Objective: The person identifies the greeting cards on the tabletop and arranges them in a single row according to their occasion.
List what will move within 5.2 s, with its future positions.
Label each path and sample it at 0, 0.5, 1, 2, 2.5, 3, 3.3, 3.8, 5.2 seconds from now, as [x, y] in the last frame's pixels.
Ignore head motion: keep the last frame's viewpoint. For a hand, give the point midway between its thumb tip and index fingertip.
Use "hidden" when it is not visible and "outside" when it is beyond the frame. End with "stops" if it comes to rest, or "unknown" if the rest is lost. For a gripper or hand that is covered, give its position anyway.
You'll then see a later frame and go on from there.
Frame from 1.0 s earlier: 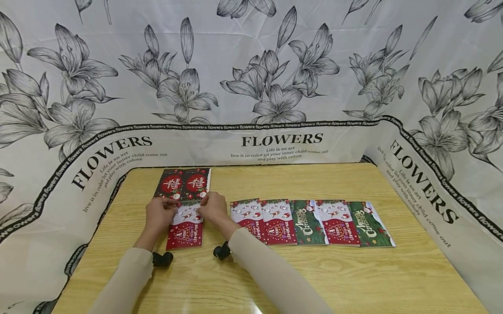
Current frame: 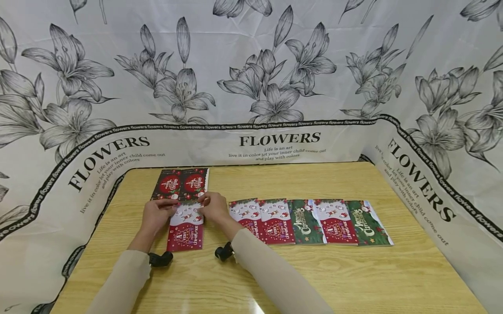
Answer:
red and white Christmas card: [186, 226] [191, 224] [199, 215] [208, 205] [208, 194] [208, 186] [209, 185] [211, 184] [217, 184]
left hand: [185, 204] [189, 202] [197, 201] [205, 211] [205, 200] [205, 193] [206, 191] [207, 190] [213, 188]
right hand: [206, 205] [209, 201] [217, 193] [228, 184] [228, 187] [229, 189] [230, 191] [231, 190] [236, 191]

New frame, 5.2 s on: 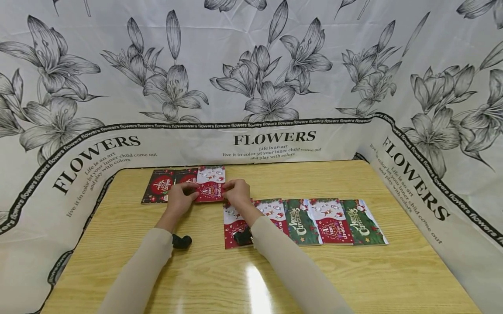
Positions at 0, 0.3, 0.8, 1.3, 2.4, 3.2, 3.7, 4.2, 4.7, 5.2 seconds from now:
left hand: [207, 188] [208, 190] [209, 188] [211, 187] [214, 189] [214, 189] [214, 189] [220, 189] [230, 196] [233, 203]
right hand: [230, 191] [231, 192] [232, 191] [234, 191] [235, 191] [234, 191] [234, 191] [238, 187] [252, 190] [257, 197]

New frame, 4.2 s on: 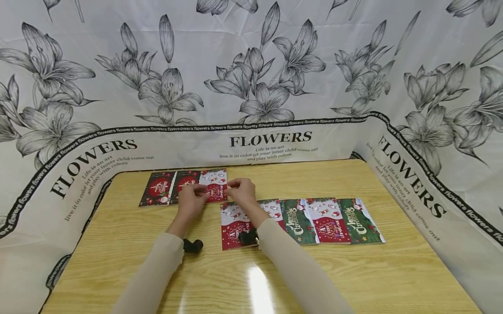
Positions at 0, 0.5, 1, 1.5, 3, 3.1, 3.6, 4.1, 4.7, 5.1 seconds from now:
red and white Christmas card: [235, 225] [235, 225] [235, 225] [238, 224] [238, 224] [238, 224] [236, 224] [234, 219] [234, 214] [240, 207]
left hand: [217, 191] [226, 197] [230, 204] [231, 207] [233, 207] [233, 207] [232, 206] [229, 202] [228, 199] [235, 203]
right hand: [235, 188] [249, 191] [254, 198] [256, 201] [256, 205] [256, 204] [256, 203] [252, 200] [252, 200] [259, 194]

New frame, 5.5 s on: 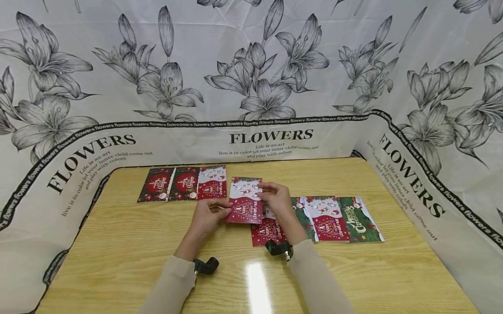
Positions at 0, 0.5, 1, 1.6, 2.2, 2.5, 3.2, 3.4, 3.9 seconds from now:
red and white Christmas card: [245, 200] [237, 193] [228, 187] [229, 188] [231, 184] [233, 180] [236, 179] stops
left hand: [239, 207] [232, 201] [223, 197] [223, 197] [226, 191] [229, 187] [234, 188] stops
right hand: [265, 188] [261, 190] [253, 196] [251, 199] [253, 193] [254, 188] stops

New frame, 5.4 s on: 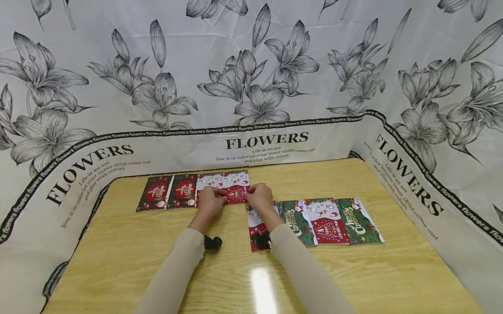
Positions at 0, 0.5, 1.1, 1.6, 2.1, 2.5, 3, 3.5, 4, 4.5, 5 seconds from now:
red and white Christmas card: [257, 227] [257, 227] [257, 227] [257, 227] [257, 227] [264, 226] [264, 226] [263, 228] [261, 225] [258, 219] [262, 208]
left hand: [235, 194] [236, 192] [245, 199] [257, 207] [258, 210] [256, 209] [256, 208] [258, 210] [254, 207] [251, 203] [255, 203]
right hand: [255, 192] [256, 188] [264, 189] [277, 196] [281, 201] [280, 204] [279, 205] [277, 205] [276, 202] [274, 201] [279, 193]

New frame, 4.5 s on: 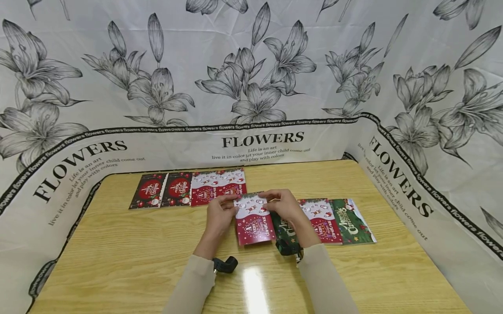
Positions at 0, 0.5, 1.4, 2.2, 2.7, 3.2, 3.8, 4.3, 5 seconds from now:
red and white Christmas card: [254, 218] [259, 207] [263, 198] [251, 193] [246, 195] [248, 195] [255, 189] [257, 185] [259, 184]
left hand: [247, 202] [251, 202] [256, 209] [245, 203] [240, 202] [244, 203] [250, 196] [254, 191] [254, 191]
right hand: [269, 200] [275, 193] [283, 186] [272, 195] [268, 201] [270, 201] [276, 194] [280, 190] [279, 189]

